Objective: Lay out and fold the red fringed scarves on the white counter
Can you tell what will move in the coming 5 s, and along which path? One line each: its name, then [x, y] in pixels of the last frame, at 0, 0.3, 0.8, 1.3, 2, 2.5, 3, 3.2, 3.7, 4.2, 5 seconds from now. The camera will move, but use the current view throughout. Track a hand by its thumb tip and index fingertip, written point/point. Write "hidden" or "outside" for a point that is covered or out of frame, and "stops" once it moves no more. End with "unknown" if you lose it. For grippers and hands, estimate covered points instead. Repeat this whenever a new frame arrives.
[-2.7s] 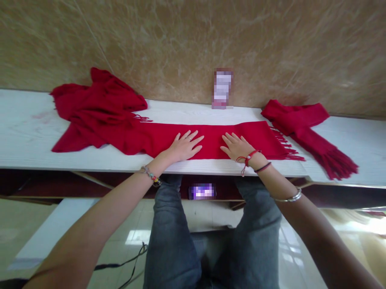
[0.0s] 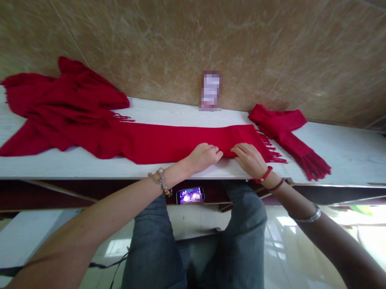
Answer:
red fringed scarf: [160, 143] [161, 143] [161, 143] [164, 144] [164, 144] [164, 144] [164, 144] [164, 144] [168, 145] [175, 142] [189, 138]
left hand: [215, 154]/[216, 156] [214, 155]/[215, 157] [214, 157]/[216, 157] [213, 164]/[219, 155] [184, 147]/[182, 136] [170, 144]/[169, 134] [176, 131]/[180, 125] [181, 132]/[184, 128] [190, 131]/[193, 130] [194, 124]/[196, 124] [251, 123]/[252, 124]
right hand: [235, 154]/[230, 152] [237, 153]/[235, 156] [236, 155]/[237, 158] [235, 158]/[232, 158] [205, 151]/[205, 140] [198, 144]/[195, 135] [179, 164]/[177, 163] [183, 161]/[177, 161] [192, 158]/[188, 158] [196, 154]/[195, 158] [270, 151]/[263, 150]

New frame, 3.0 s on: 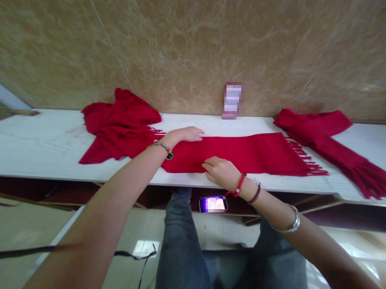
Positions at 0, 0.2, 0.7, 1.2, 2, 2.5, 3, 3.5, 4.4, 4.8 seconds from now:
red fringed scarf: [194, 154] [194, 154] [198, 154] [203, 151] [214, 146] [212, 147] [212, 151] [212, 152] [198, 145] [185, 140]
left hand: [202, 140]/[204, 134] [206, 140]/[208, 137] [214, 139]/[216, 138] [218, 133]/[220, 133] [278, 128]/[280, 129] [281, 130]/[283, 127] [279, 152]/[275, 138] [274, 154]/[268, 139] [250, 146]/[248, 132] [233, 138]/[234, 130]
right hand: [206, 172]/[203, 171] [210, 169]/[203, 169] [218, 166]/[214, 166] [223, 162]/[221, 166] [305, 160]/[297, 158] [303, 164]/[290, 157] [294, 135]/[285, 133] [290, 142]/[285, 131] [268, 135]/[267, 129] [253, 127]/[251, 120]

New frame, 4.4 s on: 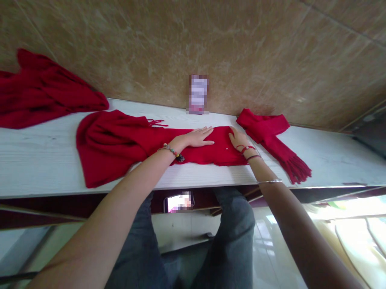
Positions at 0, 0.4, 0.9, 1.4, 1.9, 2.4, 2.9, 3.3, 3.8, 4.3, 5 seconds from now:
red fringed scarf: [160, 142] [143, 136] [155, 137] [155, 138] [154, 138] [152, 141] [151, 140] [151, 141] [151, 141] [152, 141] [159, 140]
left hand: [213, 144]/[213, 130] [197, 135]/[199, 126] [205, 152]/[206, 144] [203, 153]/[207, 143] [201, 144]/[207, 142] [200, 150]/[211, 145] [208, 145]/[210, 146] [208, 149]/[209, 148] [209, 145]/[209, 146] [213, 153]/[214, 152] [213, 164]/[220, 152]
right hand: [230, 134]/[230, 128] [218, 125]/[216, 118] [217, 147]/[212, 141] [224, 146]/[216, 145] [228, 140]/[223, 140] [229, 146]/[223, 143] [231, 145]/[228, 145] [227, 148]/[223, 145] [231, 141]/[225, 141] [228, 145]/[231, 149] [231, 129]/[225, 123]

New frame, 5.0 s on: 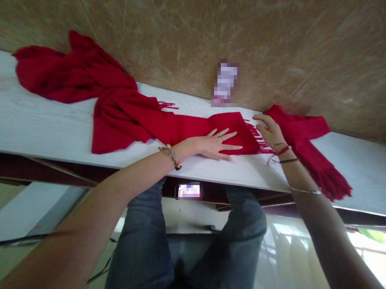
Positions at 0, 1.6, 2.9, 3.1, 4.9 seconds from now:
right hand: [256, 125]/[250, 118] [247, 125]/[244, 120] [238, 128]/[234, 120] [252, 128]/[249, 120] [257, 129]/[254, 122]

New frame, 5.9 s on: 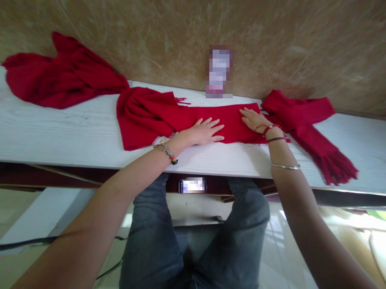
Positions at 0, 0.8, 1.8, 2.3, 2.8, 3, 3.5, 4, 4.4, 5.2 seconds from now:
red fringed scarf: [190, 117] [194, 122] [194, 123] [195, 124] [191, 122] [190, 122] [191, 119] [196, 118] [206, 120] [208, 120]
left hand: [223, 138]/[223, 126] [179, 110]/[182, 104] [157, 104]/[156, 93] [154, 111]/[149, 94] [126, 94]/[105, 54] [168, 115]/[175, 96] [176, 112]/[181, 106] [184, 111]/[188, 112] [202, 127]/[203, 124] [205, 128]/[206, 119]
right hand: [241, 119]/[237, 111] [215, 130]/[210, 123] [213, 144]/[206, 128] [216, 145]/[206, 127] [215, 139]/[207, 127] [215, 138]/[207, 128] [216, 142]/[209, 123] [220, 126]/[212, 112] [220, 125]/[212, 114] [221, 129]/[211, 114]

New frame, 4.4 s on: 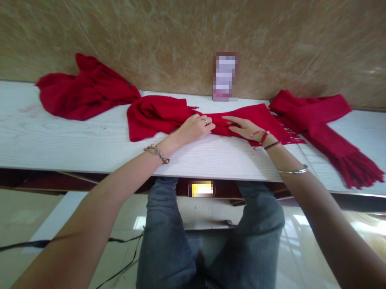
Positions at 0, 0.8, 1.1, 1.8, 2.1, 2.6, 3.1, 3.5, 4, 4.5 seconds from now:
red fringed scarf: [214, 124] [216, 124] [217, 124] [216, 123] [216, 122] [216, 122] [214, 121] [215, 120] [205, 120] [200, 122]
left hand: [210, 131]/[211, 128] [213, 132]/[214, 123] [211, 124]/[215, 123] [211, 127]/[214, 127] [209, 119]/[213, 121] [212, 128]/[217, 127] [221, 127]/[223, 118] [212, 118]/[216, 112] [159, 111]/[164, 109] [134, 117]/[147, 120]
right hand: [229, 128]/[220, 118] [229, 132]/[219, 118] [225, 136]/[218, 118] [226, 136]/[219, 117] [227, 134]/[218, 117] [228, 134]/[219, 117] [227, 129]/[219, 115] [227, 130]/[220, 118] [226, 134]/[221, 120] [226, 136]/[220, 122]

